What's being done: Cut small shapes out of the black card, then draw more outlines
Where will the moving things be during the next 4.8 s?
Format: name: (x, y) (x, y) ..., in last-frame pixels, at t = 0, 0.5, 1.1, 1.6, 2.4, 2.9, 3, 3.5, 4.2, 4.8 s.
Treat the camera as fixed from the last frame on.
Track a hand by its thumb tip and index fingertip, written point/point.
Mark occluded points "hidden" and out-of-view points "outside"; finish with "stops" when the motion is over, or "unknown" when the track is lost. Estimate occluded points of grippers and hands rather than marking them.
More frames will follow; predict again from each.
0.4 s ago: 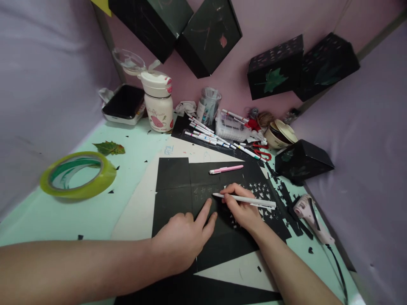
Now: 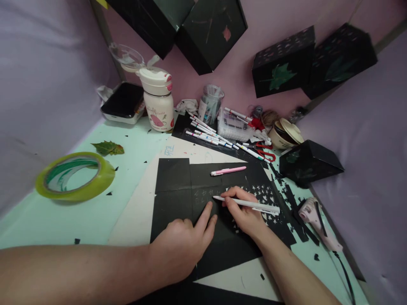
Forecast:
white pen: (247, 203) (247, 204) (248, 204) (247, 203) (249, 203) (247, 206) (249, 206) (258, 202) (250, 202) (251, 203)
right hand: (226, 198)/(222, 201) (226, 197)/(223, 201) (226, 198)/(224, 205) (226, 196)/(223, 201) (228, 198)/(226, 204) (227, 200)/(225, 207) (227, 199)/(225, 205) (235, 195)/(232, 200) (229, 196)/(227, 200) (229, 197)/(227, 200)

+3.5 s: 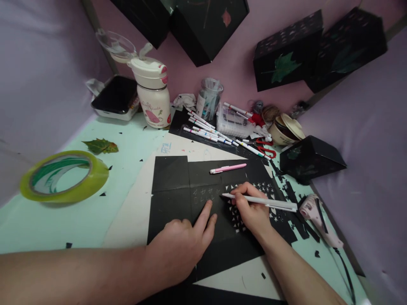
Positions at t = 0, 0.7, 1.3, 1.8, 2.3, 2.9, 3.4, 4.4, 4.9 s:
white pen: (259, 201) (251, 200) (251, 201) (253, 202) (252, 202) (251, 200) (256, 200) stops

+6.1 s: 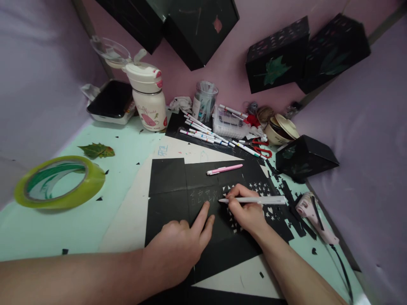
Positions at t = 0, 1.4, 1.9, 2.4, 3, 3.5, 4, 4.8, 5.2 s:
white pen: (252, 200) (265, 221) (254, 227) (254, 223) (253, 222) (252, 221) (255, 222) (263, 217) (256, 215)
left hand: (197, 251)/(212, 219) (199, 250)/(211, 227) (201, 248)/(217, 224) stops
right hand: (230, 196)/(232, 203) (237, 210)/(236, 209) (230, 210)/(228, 213) (232, 209)/(229, 213) (232, 209)/(229, 214) (231, 209)/(228, 218) (232, 209)/(231, 218) (240, 207)/(237, 211) (235, 206)/(232, 211)

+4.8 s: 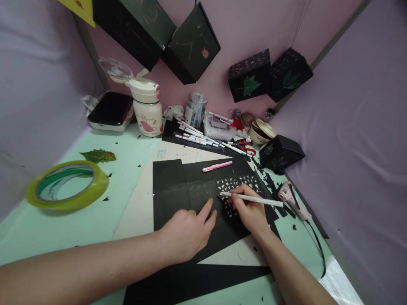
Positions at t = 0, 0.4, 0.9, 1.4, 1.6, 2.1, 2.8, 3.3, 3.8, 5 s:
white pen: (251, 199) (246, 199) (247, 201) (251, 198) (251, 197) (257, 199) (246, 193) (260, 196) (258, 199) (260, 200)
left hand: (205, 233)/(214, 213) (205, 233)/(215, 213) (206, 232)/(215, 213) (203, 234)/(214, 214) (202, 234)/(211, 214) (204, 228)/(206, 214) (199, 233)/(211, 211) stops
right hand: (233, 193)/(231, 198) (228, 194)/(227, 199) (229, 196)/(229, 203) (233, 192)/(232, 199) (233, 191)/(232, 197) (238, 191)/(236, 195) (226, 190)/(226, 194) (237, 185)/(237, 186) (237, 186)/(237, 183) (239, 188)/(241, 193)

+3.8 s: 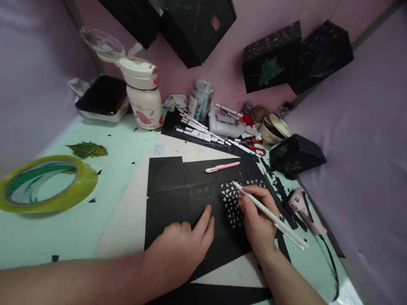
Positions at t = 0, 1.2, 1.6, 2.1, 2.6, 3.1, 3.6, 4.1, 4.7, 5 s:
white pen: (269, 214) (273, 217) (272, 218) (265, 220) (245, 216) (247, 214) (246, 215) (245, 214) (257, 214) (263, 214)
right hand: (244, 195)/(244, 191) (246, 199)/(249, 205) (245, 200)/(248, 208) (236, 204)/(241, 211) (222, 206)/(226, 213) (223, 204)/(227, 211) (222, 207)/(229, 215) (222, 205)/(225, 212) (232, 201)/(237, 210) (239, 199)/(243, 207)

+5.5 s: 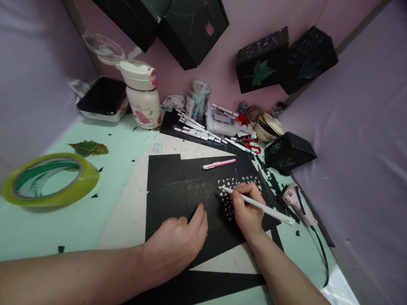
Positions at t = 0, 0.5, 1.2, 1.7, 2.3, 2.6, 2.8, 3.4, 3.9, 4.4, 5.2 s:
white pen: (258, 204) (257, 204) (256, 204) (256, 204) (256, 204) (257, 205) (257, 205) (269, 205) (235, 203) stops
left hand: (198, 232)/(204, 215) (198, 237)/(208, 229) (195, 236)/(209, 225) (200, 231)/(203, 220) (203, 232)/(203, 216) (204, 234)/(203, 215) stops
right hand: (236, 191)/(239, 198) (234, 191)/(237, 198) (234, 191)/(237, 198) (233, 191)/(236, 198) (234, 191)/(238, 198) (234, 192)/(238, 199) (235, 192)/(239, 199) (236, 190)/(235, 186) (214, 195)/(219, 202) stops

